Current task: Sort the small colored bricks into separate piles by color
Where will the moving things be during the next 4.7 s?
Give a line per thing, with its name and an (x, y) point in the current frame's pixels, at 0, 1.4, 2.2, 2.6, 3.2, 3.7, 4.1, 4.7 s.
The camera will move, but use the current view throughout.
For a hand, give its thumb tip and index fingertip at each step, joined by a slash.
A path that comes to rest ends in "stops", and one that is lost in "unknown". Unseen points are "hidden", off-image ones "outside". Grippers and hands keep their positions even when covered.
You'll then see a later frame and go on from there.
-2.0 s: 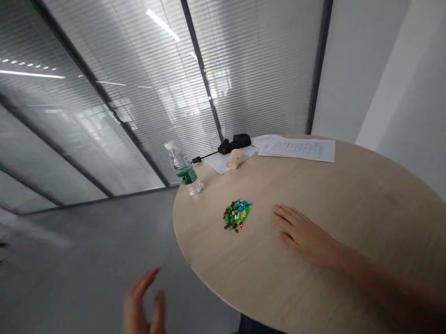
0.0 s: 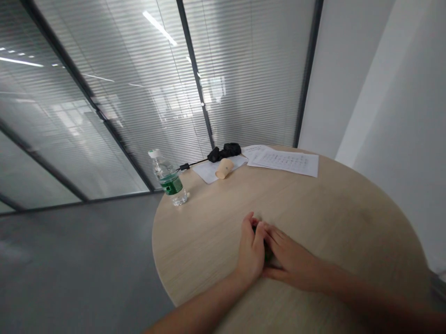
small green brick: hidden hidden (262, 215) (255, 213) hidden hidden hidden (229, 210)
small green brick: hidden hidden hidden hidden hidden hidden (262, 236) (263, 214)
left hand: (259, 224)/(254, 216) (255, 221)/(258, 225) (266, 219)/(263, 221) (253, 215)/(255, 217) (237, 212)/(238, 213) (231, 210)/(230, 211) (240, 208)/(242, 209) (265, 216)/(262, 215)
right hand: (262, 272)/(253, 230) (259, 241)/(255, 237) (263, 220)/(264, 221) (266, 220)/(264, 220) (270, 224)/(266, 225) (267, 234)/(262, 236) (265, 239)/(261, 238) (266, 215)/(264, 216)

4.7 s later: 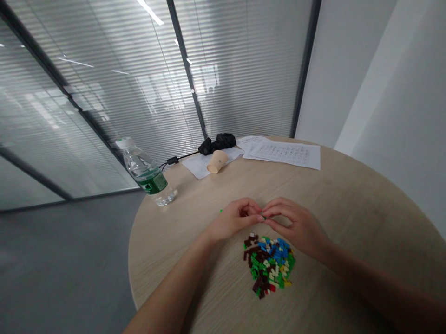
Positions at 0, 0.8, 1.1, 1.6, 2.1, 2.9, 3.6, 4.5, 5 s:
small green brick: (263, 217) hidden hidden hidden hidden (223, 212) (223, 212) hidden hidden
left hand: (266, 219)/(262, 217) (228, 209)/(230, 210) (229, 209)/(230, 210) (223, 210)/(226, 211) (233, 204)/(234, 206) (261, 230)/(262, 229) (220, 209)/(222, 211) (227, 211)/(228, 212) (236, 204)/(236, 205)
right hand: (267, 218)/(264, 219) (271, 216)/(263, 205) (268, 224)/(260, 221) (267, 234)/(261, 238) (269, 240)/(261, 241) (270, 229)/(266, 230) (267, 229)/(263, 231) (268, 233)/(267, 236) (265, 227)/(264, 229)

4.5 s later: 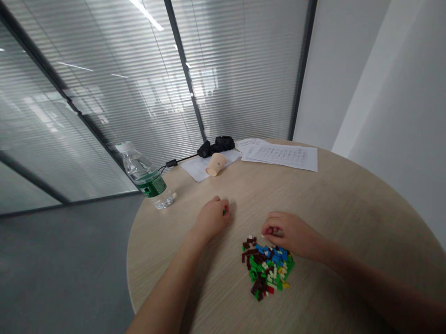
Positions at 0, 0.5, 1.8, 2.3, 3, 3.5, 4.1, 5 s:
small cream brick: (263, 234) (261, 229) hidden (237, 214) stops
small brown brick: hidden hidden hidden (258, 238) (259, 224) (259, 221) (260, 219) (252, 214)
left hand: (226, 214)/(227, 215) (235, 207)/(235, 208) (237, 215)/(237, 215) (232, 214)/(233, 212) (229, 210)/(232, 211) (262, 224)/(258, 224) (226, 207)/(227, 208) (240, 214)/(242, 214)
right hand: (267, 236)/(266, 239) (264, 229)/(263, 232) (260, 238)/(254, 241) (261, 240)/(258, 241) (262, 227)/(260, 228) (261, 223)/(263, 224) (263, 223)/(259, 222) (262, 222)/(252, 214)

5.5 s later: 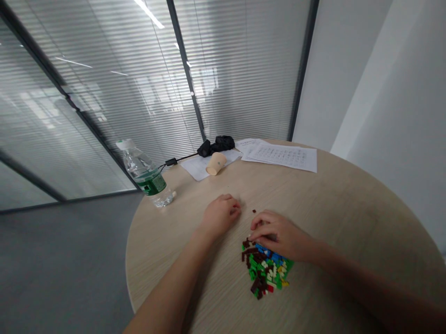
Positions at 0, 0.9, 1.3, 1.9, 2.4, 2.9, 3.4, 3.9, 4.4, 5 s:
small brown brick: hidden (253, 242) (255, 239) (257, 213) stops
small brown brick: hidden hidden hidden hidden (252, 240) (252, 240) (252, 240) (255, 242) (253, 216) hidden
left hand: (236, 210)/(239, 211) (223, 212)/(224, 212) (236, 211)/(241, 212) (244, 235)/(250, 236) (244, 240)/(249, 240) (246, 237)/(249, 237) (250, 241)/(257, 240) (254, 243)/(257, 244) (251, 219)/(252, 218) (249, 231)/(252, 233)
right hand: (258, 237)/(250, 241) (259, 242)/(254, 246) (258, 239)/(257, 242) (260, 212)/(258, 212) (259, 228)/(258, 231) (256, 239)/(257, 241) (262, 211)/(262, 213) (262, 211)/(258, 211) (264, 211)/(258, 210) (263, 219)/(251, 215)

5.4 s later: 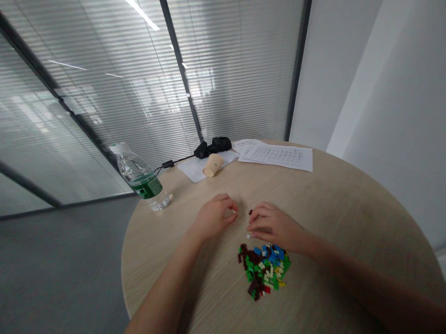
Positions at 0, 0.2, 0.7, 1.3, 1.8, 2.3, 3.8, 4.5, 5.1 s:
small white brick: (249, 236) (247, 236) (265, 210) stops
small brown brick: hidden hidden hidden hidden hidden hidden hidden (247, 244) (253, 217)
left hand: (236, 214)/(237, 214) (233, 213)/(233, 207) (226, 214)/(227, 213) (224, 214)/(225, 215) (225, 215)/(225, 217) (241, 221)/(244, 223) (242, 249)/(251, 250) (243, 245)/(247, 248) (249, 215)/(251, 215)
right hand: (251, 235)/(248, 235) (251, 238)/(246, 238) (265, 210)/(263, 211) (267, 210)/(262, 209) (268, 211)/(262, 211) (275, 239)/(270, 239) (269, 213)/(268, 215) (266, 220)/(265, 223) (265, 216)/(263, 218)

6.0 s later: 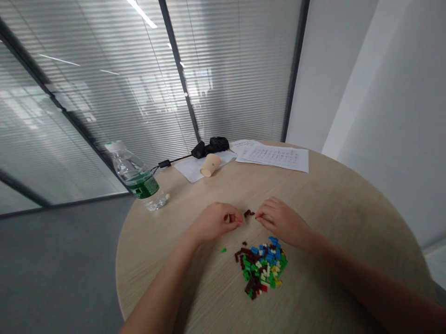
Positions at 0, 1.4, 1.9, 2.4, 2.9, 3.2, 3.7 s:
small blue brick: hidden hidden hidden (267, 243) (267, 211) (274, 208) (276, 211)
left hand: (237, 224)/(241, 226) (230, 240)/(233, 239) (239, 248)/(243, 246) (238, 228)/(241, 230) (232, 213)/(235, 215) (248, 222)/(251, 209) (257, 216)/(259, 210)
right hand: (257, 218)/(258, 220) (251, 218)/(251, 220) (271, 234)/(268, 237) (269, 247)/(265, 248) (269, 212)/(266, 211) (277, 210)/(274, 210) (281, 211)/(275, 211)

